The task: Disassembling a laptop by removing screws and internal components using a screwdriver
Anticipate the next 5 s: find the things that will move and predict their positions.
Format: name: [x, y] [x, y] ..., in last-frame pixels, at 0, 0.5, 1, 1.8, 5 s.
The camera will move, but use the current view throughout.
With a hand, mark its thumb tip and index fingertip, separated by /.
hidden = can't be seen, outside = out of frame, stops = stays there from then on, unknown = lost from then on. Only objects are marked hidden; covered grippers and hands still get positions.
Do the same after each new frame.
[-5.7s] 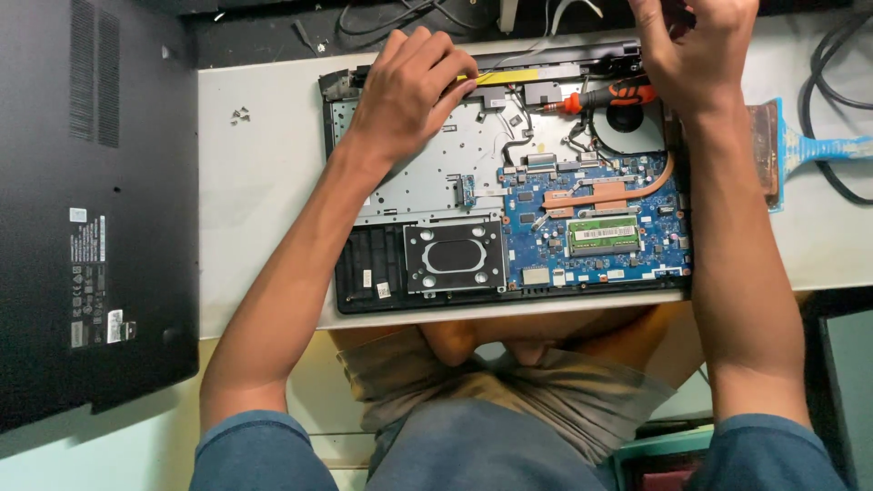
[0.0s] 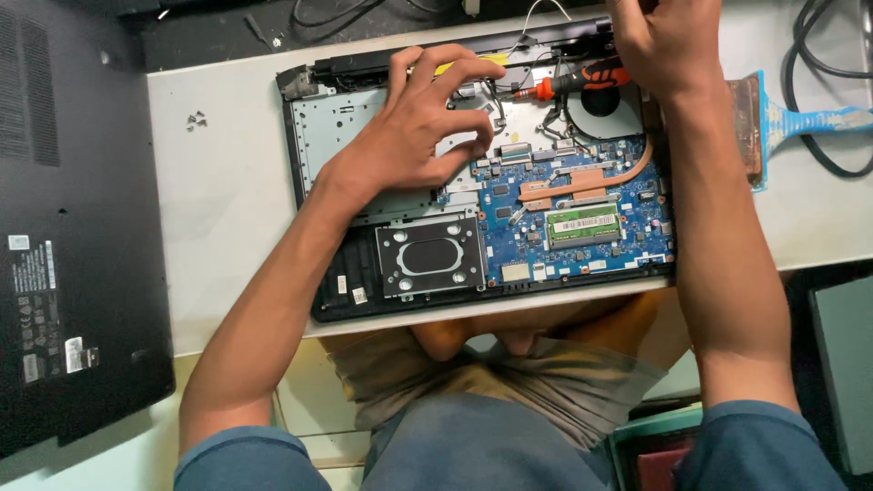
left hand: [482, 144]/[476, 146] [487, 139]/[482, 144] [471, 110]/[476, 107] [446, 115]/[475, 102] [511, 157]/[497, 147]

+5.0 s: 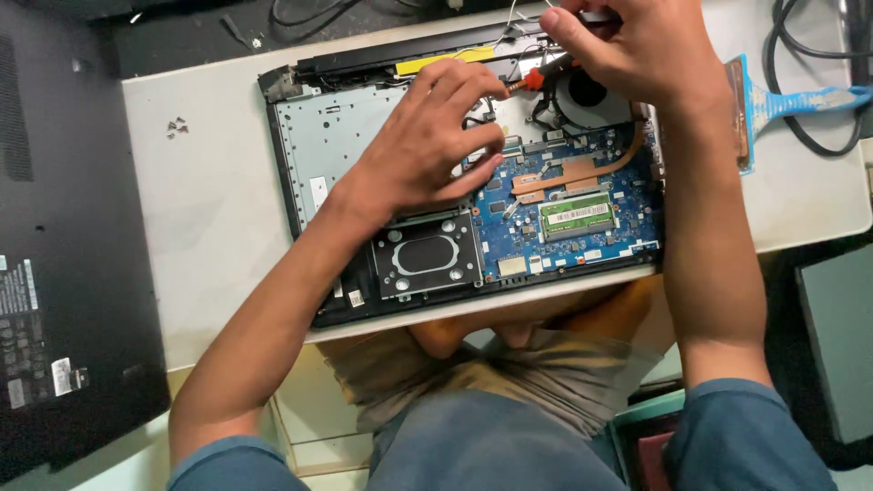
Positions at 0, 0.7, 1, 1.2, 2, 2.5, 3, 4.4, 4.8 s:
thin white antenna wire: [511, 16] [510, 20] [513, 18] [513, 19] [514, 17] [520, 6] [524, 3] [516, 6] [516, 8]
left hand: [502, 152]/[488, 143] [502, 152]/[489, 142] [500, 141]/[495, 127] [500, 137]/[493, 127] [494, 127]/[488, 114] [550, 156]/[543, 137] [553, 139]/[542, 127] [555, 150]/[542, 129] [559, 145]/[553, 133]
right hand: [552, 16]/[566, 10] [538, 28]/[561, 31] [538, 29]/[561, 35] [535, 30]/[558, 33] [536, 31]/[558, 33] [534, 18]/[565, 32] [530, 23]/[559, 29] stops

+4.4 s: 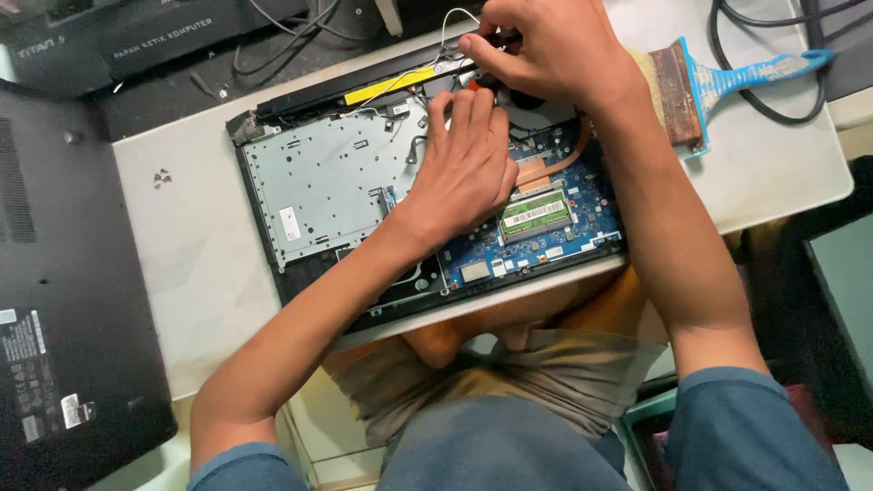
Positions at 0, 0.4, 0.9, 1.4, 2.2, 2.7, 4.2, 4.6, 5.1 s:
thin white antenna wire: [443, 27] [443, 29] [445, 33] [445, 35] [446, 32] [460, 43] stops
orange and black screwdriver: [476, 83] [484, 81] hidden hidden hidden [509, 61] stops
black cable with connector: [482, 125] [482, 125] [482, 125] [482, 125] [482, 125] [482, 125] [528, 126] stops
left hand: [509, 154]/[494, 136] [507, 149]/[502, 138] [488, 144]/[516, 137] [482, 116]/[478, 109] [494, 147]/[503, 114] [482, 136]/[481, 119] [485, 139]/[484, 121] stops

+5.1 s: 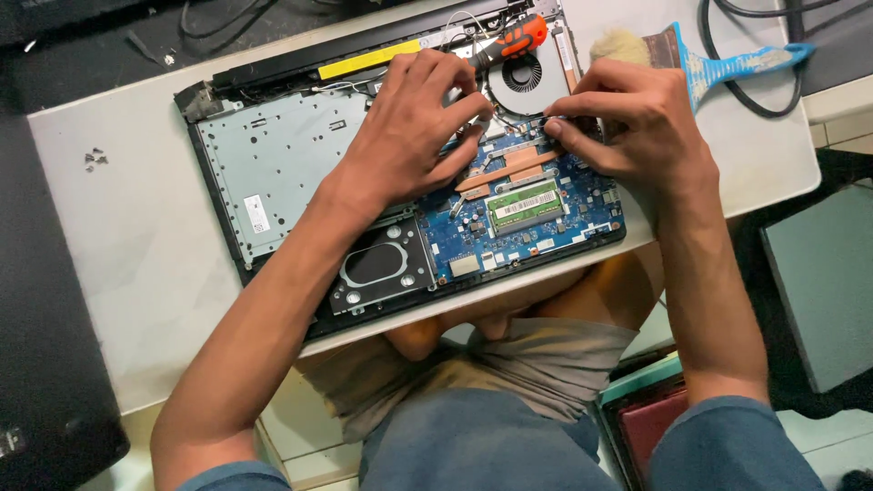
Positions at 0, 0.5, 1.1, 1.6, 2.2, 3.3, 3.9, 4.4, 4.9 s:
left hand: [477, 132]/[478, 111] [475, 131]/[476, 111] [475, 129]/[477, 109] [476, 128]/[477, 111] [484, 139]/[504, 97] [505, 119]/[499, 108] [505, 124]/[501, 111] stops
right hand: [544, 123]/[550, 110] [546, 124]/[553, 112] [552, 123]/[559, 116] [549, 128]/[558, 125] [544, 129]/[553, 122] [542, 104]/[553, 99] [542, 107]/[553, 105] [535, 114]/[549, 112] [542, 120]/[553, 116]

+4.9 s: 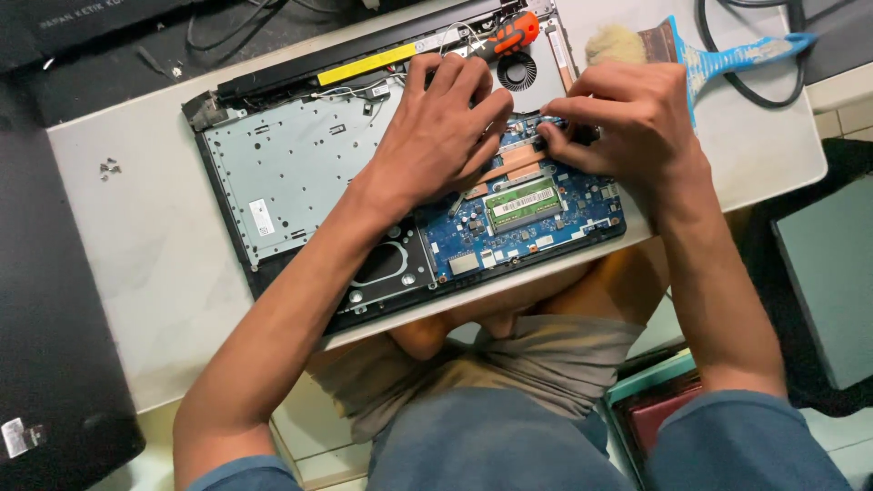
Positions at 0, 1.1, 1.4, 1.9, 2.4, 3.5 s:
black cable with connector: [525, 115] [529, 113] [526, 112] [536, 101] [533, 102] [548, 99]
left hand: [498, 126]/[492, 110] [498, 122]/[494, 108] [496, 129]/[492, 110] [494, 116]/[492, 108] [480, 122]/[485, 114] [441, 84]/[445, 65]
right hand: [536, 117]/[547, 114] [536, 123]/[550, 120] [535, 129]/[544, 121] [560, 106]/[547, 78] [584, 104]/[576, 89] [548, 20]/[578, 42]

